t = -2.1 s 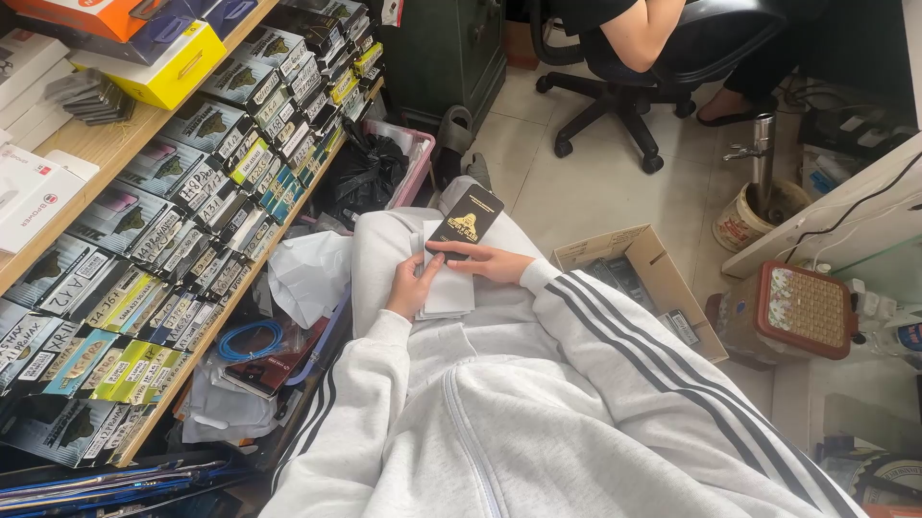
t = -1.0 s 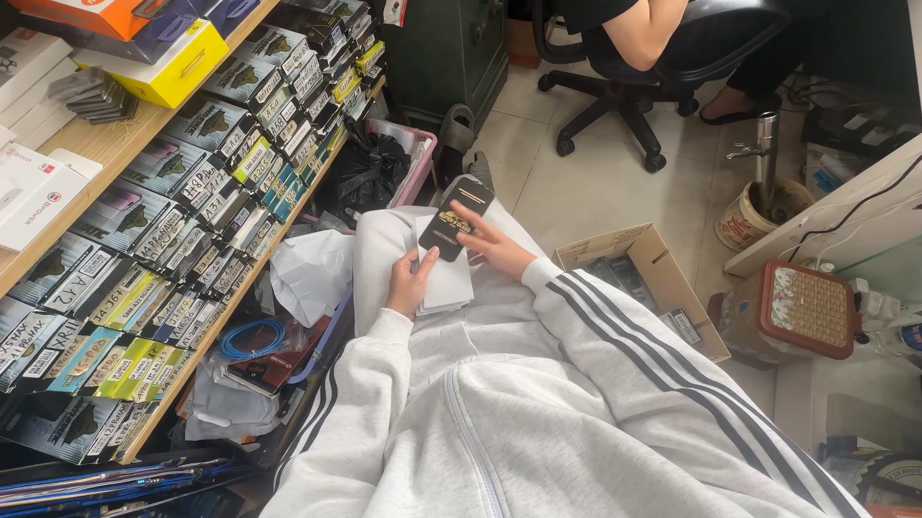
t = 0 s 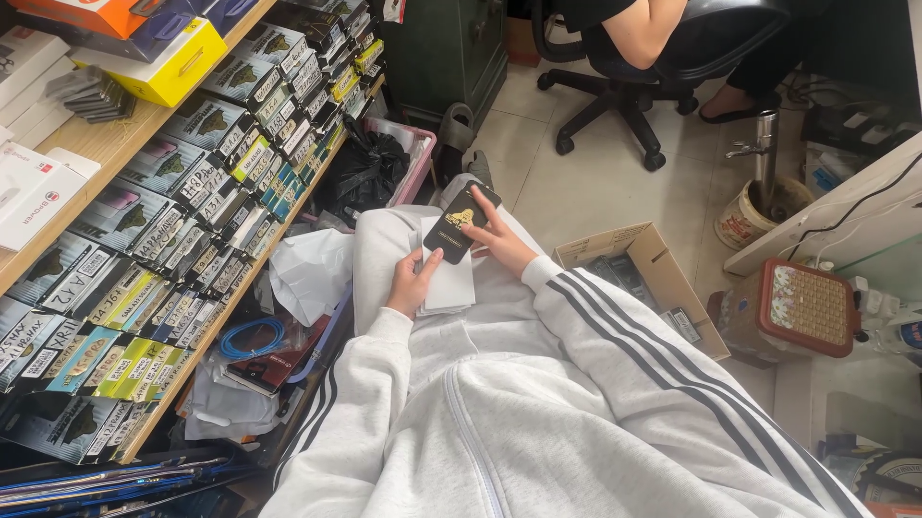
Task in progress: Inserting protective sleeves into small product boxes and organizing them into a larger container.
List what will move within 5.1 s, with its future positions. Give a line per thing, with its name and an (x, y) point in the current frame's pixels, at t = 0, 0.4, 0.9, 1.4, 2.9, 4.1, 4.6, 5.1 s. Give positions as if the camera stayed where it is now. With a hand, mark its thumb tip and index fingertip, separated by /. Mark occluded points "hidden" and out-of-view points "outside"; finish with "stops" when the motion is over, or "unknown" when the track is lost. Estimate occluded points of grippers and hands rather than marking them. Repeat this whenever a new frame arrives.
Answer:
black screen protector with gold logo: (461, 220) (460, 219) (467, 224) (466, 223) (462, 218) (474, 197) (463, 218) (460, 232)
right hand: (461, 226)/(472, 185) (448, 252)/(436, 223) (464, 225)/(475, 183) (442, 279)/(428, 243) (463, 223)/(464, 217) (484, 205)/(482, 201) (470, 216)/(463, 215) (477, 225)/(477, 194)

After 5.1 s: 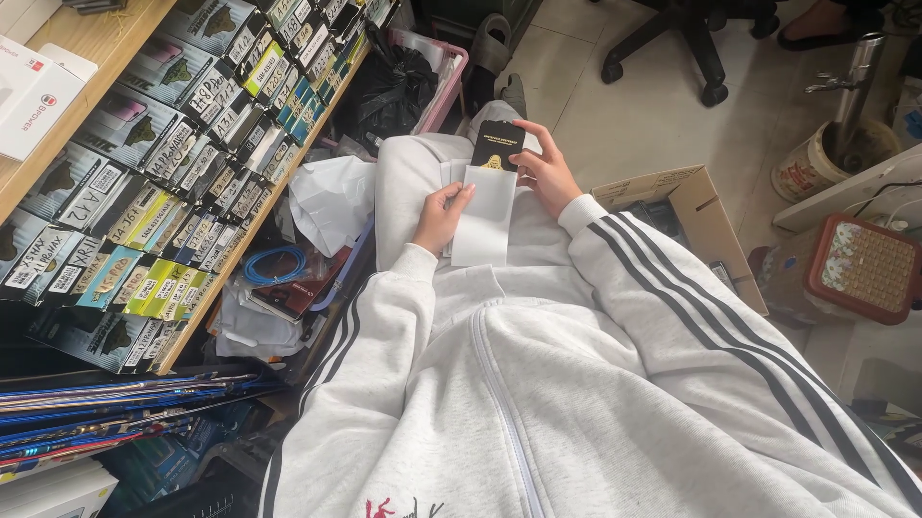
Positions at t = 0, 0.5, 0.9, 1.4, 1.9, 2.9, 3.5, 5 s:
black screen protector with gold logo: (493, 167) (484, 176) (478, 194) hidden hidden hidden hidden hidden
translucent white sleeve: (484, 216) (480, 215) (476, 213) (488, 201) (654, 155) (678, 290) hidden hidden
stack of white sleeves: (454, 210) (451, 209) (449, 207) (456, 203) (473, 212) (476, 213) (471, 209) (457, 206)
left hand: (472, 191)/(476, 202) (469, 188)/(471, 203) (464, 183)/(467, 198) (451, 169)/(464, 176) (478, 198)/(487, 193) (483, 197)/(490, 190) (477, 195)/(486, 191) (491, 187)/(479, 182)
right hand: (512, 159)/(515, 123) (508, 160)/(503, 137) (500, 168)/(490, 152) (505, 163)/(500, 146) (696, 169)/(712, 143) (691, 303)/(689, 292) (514, 138)/(511, 137) (504, 153)/(500, 163)

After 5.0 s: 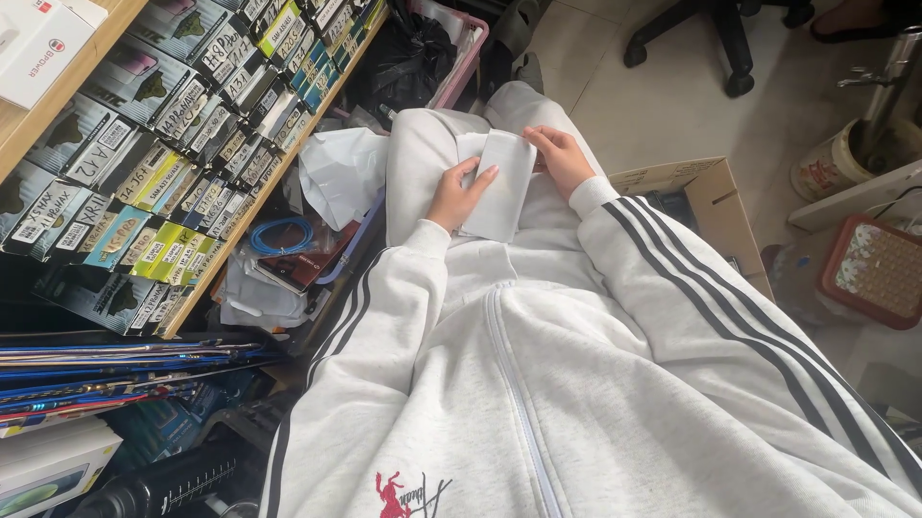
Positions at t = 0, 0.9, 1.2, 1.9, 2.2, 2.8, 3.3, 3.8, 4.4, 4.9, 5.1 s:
black screen protector with gold logo: hidden (515, 135) (545, 115) (521, 137) (516, 132) (503, 124) (520, 137) (503, 127) (507, 126) (523, 142) (524, 142)
translucent white sleeve: (498, 186) (501, 185) (501, 187) (492, 187) (487, 185) (479, 177) (491, 188) (479, 178) (483, 181) (494, 191) (492, 191)
stack of white sleeves: (473, 184) (474, 183) (475, 184) (484, 196) (484, 195) (480, 191) (486, 197) (480, 192) (482, 193) (487, 200) (487, 199)
left hand: (509, 165)/(496, 160) (518, 178)/(502, 169) (510, 177)/(503, 177) (498, 158)/(493, 182) (493, 152)/(490, 179) (472, 155)/(476, 175) (495, 160)/(491, 184) (473, 154)/(479, 171) (476, 155)/(481, 172) (496, 162)/(492, 185) (494, 162)/(488, 187)
right hand: (524, 131)/(519, 141) (523, 127)/(520, 130) (568, 103)/(560, 102) (539, 119)/(548, 100) (527, 127)/(520, 99) (495, 162)/(477, 156) (532, 119)/(554, 81) (494, 182)/(476, 156) (498, 170)/(480, 159) (527, 121)/(544, 85) (520, 128)/(531, 87)

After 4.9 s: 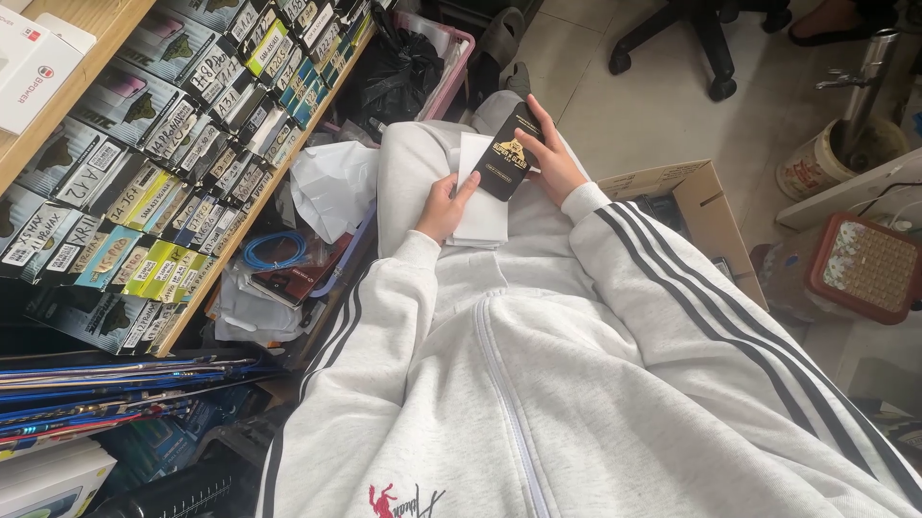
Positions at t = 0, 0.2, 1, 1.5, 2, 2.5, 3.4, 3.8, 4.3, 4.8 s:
black screen protector with gold logo: (510, 150) (511, 149) (508, 147) (491, 134) (495, 136) (483, 129) (504, 141) (482, 130) (495, 137) (503, 141)
translucent white sleeve: (483, 199) (481, 198) (480, 197) (470, 187) (474, 190) (468, 184) (478, 195) (467, 186) (474, 191) (477, 195)
left hand: (483, 170)/(481, 193) (482, 170)/(478, 195) (480, 165)/(481, 190) (463, 158)/(472, 178) (468, 160)/(472, 183) (458, 156)/(465, 177) (480, 162)/(479, 189) (454, 155)/(463, 176) (469, 159)/(473, 183) (478, 160)/(479, 188)
right hand: (513, 129)/(528, 94) (506, 137)/(515, 97) (505, 137)/(509, 102) (481, 185)/(466, 164) (511, 133)/(506, 110) (493, 154)/(484, 131) (512, 133)/(533, 90) (483, 179)/(465, 159) (502, 144)/(497, 115) (492, 162)/(488, 122)

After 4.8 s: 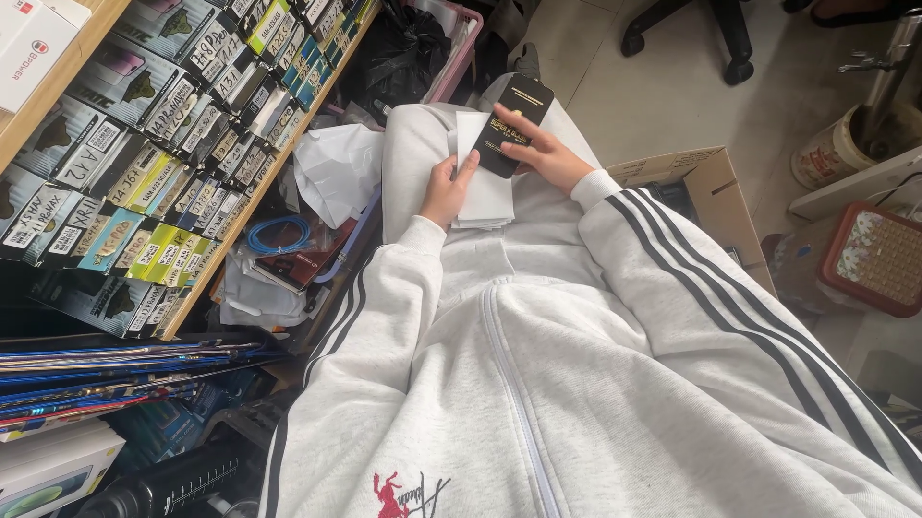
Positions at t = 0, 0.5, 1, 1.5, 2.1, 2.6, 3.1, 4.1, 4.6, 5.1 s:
black screen protector with gold logo: (511, 125) (509, 122) (490, 111) (489, 110) (498, 116) (492, 111) (515, 129) (509, 126) (513, 125) (537, 103)
left hand: (486, 144)/(486, 174) (480, 144)/(482, 171) (463, 140)/(469, 162) (464, 136)/(468, 162) (465, 146)/(474, 159) (465, 139)/(472, 161) (488, 149)/(487, 178) (484, 145)/(484, 172) (469, 154)/(479, 167) (483, 151)/(487, 157)
right hand: (500, 147)/(497, 104) (505, 135)/(504, 95) (493, 162)/(476, 140) (509, 132)/(494, 121) (507, 137)/(500, 101) (496, 163)/(479, 162) (523, 115)/(542, 70) (530, 112)/(531, 101) (515, 125)/(516, 116) (545, 110)/(552, 113)

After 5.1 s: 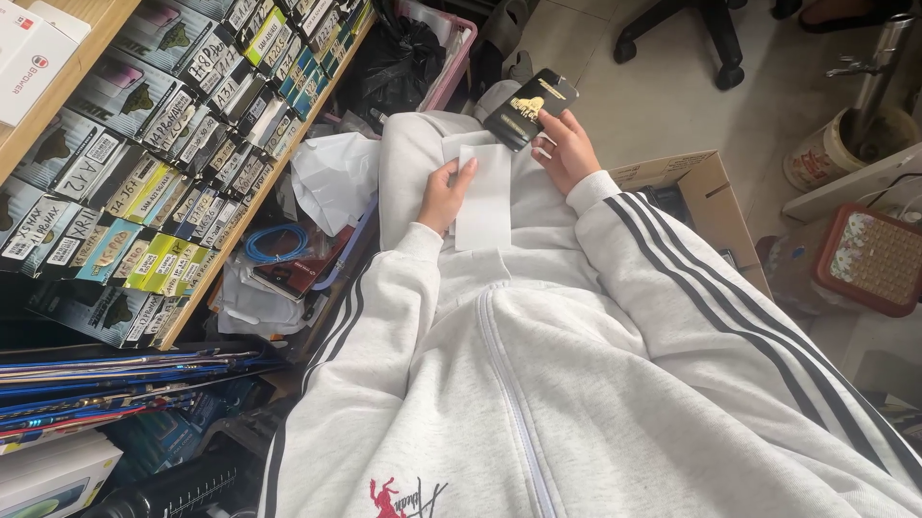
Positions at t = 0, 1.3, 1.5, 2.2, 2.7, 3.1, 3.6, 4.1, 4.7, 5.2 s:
black screen protector with gold logo: (530, 109) (510, 128) (503, 136) (485, 184) hidden hidden hidden hidden hidden hidden
translucent white sleeve: (484, 197) (490, 193) (489, 193) (483, 188) (635, 115) (703, 226) (685, 278) (679, 284) hidden hidden
stack of white sleeves: (458, 190) (460, 186) (459, 186) (456, 178) (480, 188) stops
left hand: (478, 157)/(482, 162) (480, 164)/(463, 187) (478, 164)/(458, 187) (460, 150)/(478, 163) (486, 179)/(494, 175) (487, 184)/(495, 174) (491, 184)/(497, 175) (490, 184)/(496, 176) (486, 183)/(492, 171) (488, 184)/(493, 167)
right hand: (538, 116)/(545, 119) (520, 133)/(547, 81) (520, 133)/(527, 92) (505, 148)/(499, 130) (678, 98)/(680, 102) (735, 223)/(742, 223) (708, 288)/(710, 285) (702, 253)/(717, 247) (485, 146)/(494, 131) (493, 157)/(500, 139)

